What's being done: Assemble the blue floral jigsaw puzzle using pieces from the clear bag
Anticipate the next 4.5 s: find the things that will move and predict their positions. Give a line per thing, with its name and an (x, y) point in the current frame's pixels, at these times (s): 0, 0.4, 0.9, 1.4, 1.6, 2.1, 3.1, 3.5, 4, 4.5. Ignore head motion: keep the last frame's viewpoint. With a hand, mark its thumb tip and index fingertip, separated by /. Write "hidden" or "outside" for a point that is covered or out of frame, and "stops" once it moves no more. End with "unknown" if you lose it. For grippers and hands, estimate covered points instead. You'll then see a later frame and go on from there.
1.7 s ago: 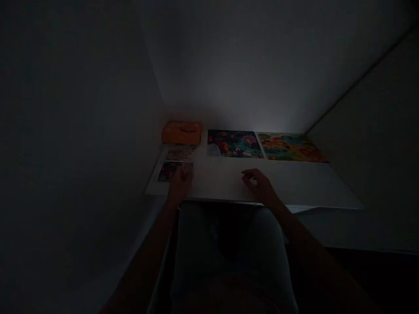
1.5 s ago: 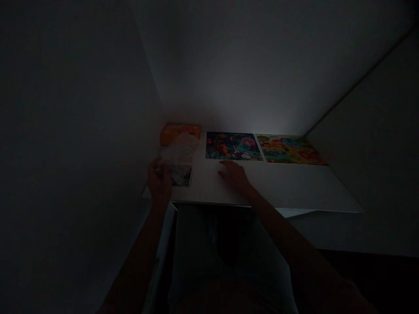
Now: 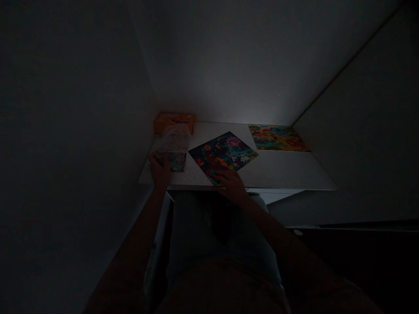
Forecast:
clear plastic bag: (173, 143) (173, 142) (173, 143) (174, 141) (175, 141) (175, 142) (175, 141) (174, 142) (185, 149) (187, 147)
left hand: (167, 155)/(158, 153) (167, 156)/(159, 153) (167, 155)/(159, 152) (169, 156)/(159, 152) (168, 155)/(160, 152) (169, 156)/(161, 152) (169, 156)/(160, 152) (167, 154)/(158, 150) (182, 146)/(181, 138) (177, 140)/(177, 137)
right hand: (213, 187)/(212, 176) (217, 168)/(218, 169) (221, 184)/(221, 165) (223, 186)/(224, 175) (222, 186)/(223, 177) (224, 187)/(224, 178) (227, 157)/(228, 155) (224, 156)/(223, 157) (183, 149)/(182, 151) (187, 158)/(190, 144)

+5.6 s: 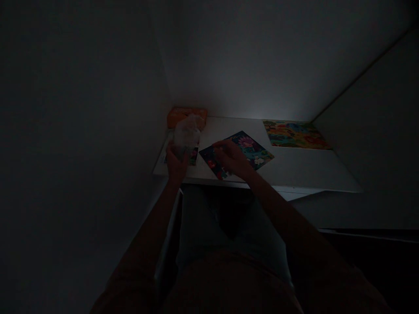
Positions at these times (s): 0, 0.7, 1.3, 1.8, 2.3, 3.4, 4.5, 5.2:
clear plastic bag: (187, 135) (183, 135) (181, 138) (181, 138) (181, 141) (190, 141) (203, 146) (213, 148)
large orange-backed puzzle section: hidden hidden (228, 145) (229, 133) hidden hidden hidden hidden
left hand: (188, 152)/(173, 141) (174, 152)/(174, 150) (173, 152)/(174, 151) (173, 153)/(174, 151) (173, 154)/(175, 151) (175, 152)/(165, 145) (187, 144)/(186, 146) (197, 142)/(192, 135)
right hand: (214, 152)/(212, 148) (224, 169)/(222, 167) (237, 136)/(237, 139) (234, 121)/(235, 125) unknown

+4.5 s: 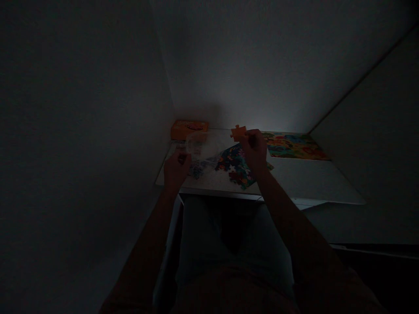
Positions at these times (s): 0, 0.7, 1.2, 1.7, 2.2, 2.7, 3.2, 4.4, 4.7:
clear plastic bag: (204, 157) (214, 159) (220, 163) (215, 160) (209, 158) (202, 164) (218, 170) (209, 169) (218, 173)
orange-backed puzzle piece: hidden (237, 177) (282, 148) hidden hidden hidden hidden hidden hidden
left hand: (190, 155)/(188, 157) (199, 154)/(195, 147) (208, 156)/(204, 148) unknown
right hand: (235, 137)/(237, 138) (234, 183)/(235, 175) (282, 151)/(269, 147) (246, 161)/(245, 157) (243, 192)/(239, 184) (247, 183)/(246, 181) unknown

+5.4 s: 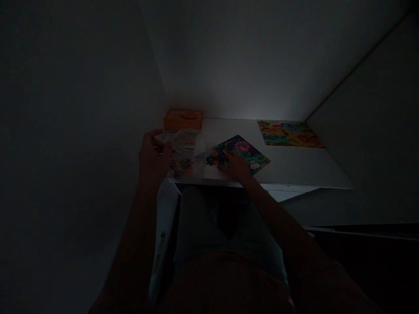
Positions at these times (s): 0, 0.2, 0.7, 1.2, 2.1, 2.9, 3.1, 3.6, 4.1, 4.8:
clear plastic bag: (187, 155) (188, 157) (199, 162) (176, 159) (173, 160) (181, 160) (178, 159) (178, 159) (178, 159) (192, 159)
dark blue puzzle fragment: (221, 160) (221, 160) (231, 126) hidden hidden hidden hidden hidden hidden hidden
left hand: (170, 142)/(162, 132) (173, 143)/(165, 133) (183, 146)/(177, 136) (156, 147)/(148, 136) (151, 150)/(142, 141) (162, 144)/(156, 135) (157, 145)/(151, 135) (157, 146)/(150, 136) (159, 146)/(153, 137) (176, 142)/(171, 132)
right hand: (218, 166)/(225, 157) (218, 166)/(222, 160) (236, 130)/(240, 128) (210, 164)/(216, 155) (199, 160)/(197, 154) (211, 140)/(210, 134) (211, 165)/(209, 158) (210, 167)/(206, 155) (209, 163)/(209, 154) (210, 125)/(215, 123)

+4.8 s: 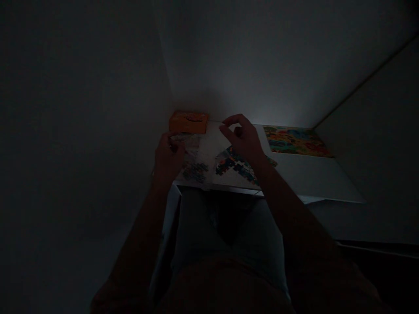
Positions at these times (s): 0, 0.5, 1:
clear plastic bag: (198, 162) (193, 145) (196, 148)
left hand: (183, 144)/(178, 134) (185, 114)/(179, 108) (194, 131)/(192, 124)
right hand: (220, 130)/(224, 127) (252, 191)/(252, 175) (253, 185)/(252, 183)

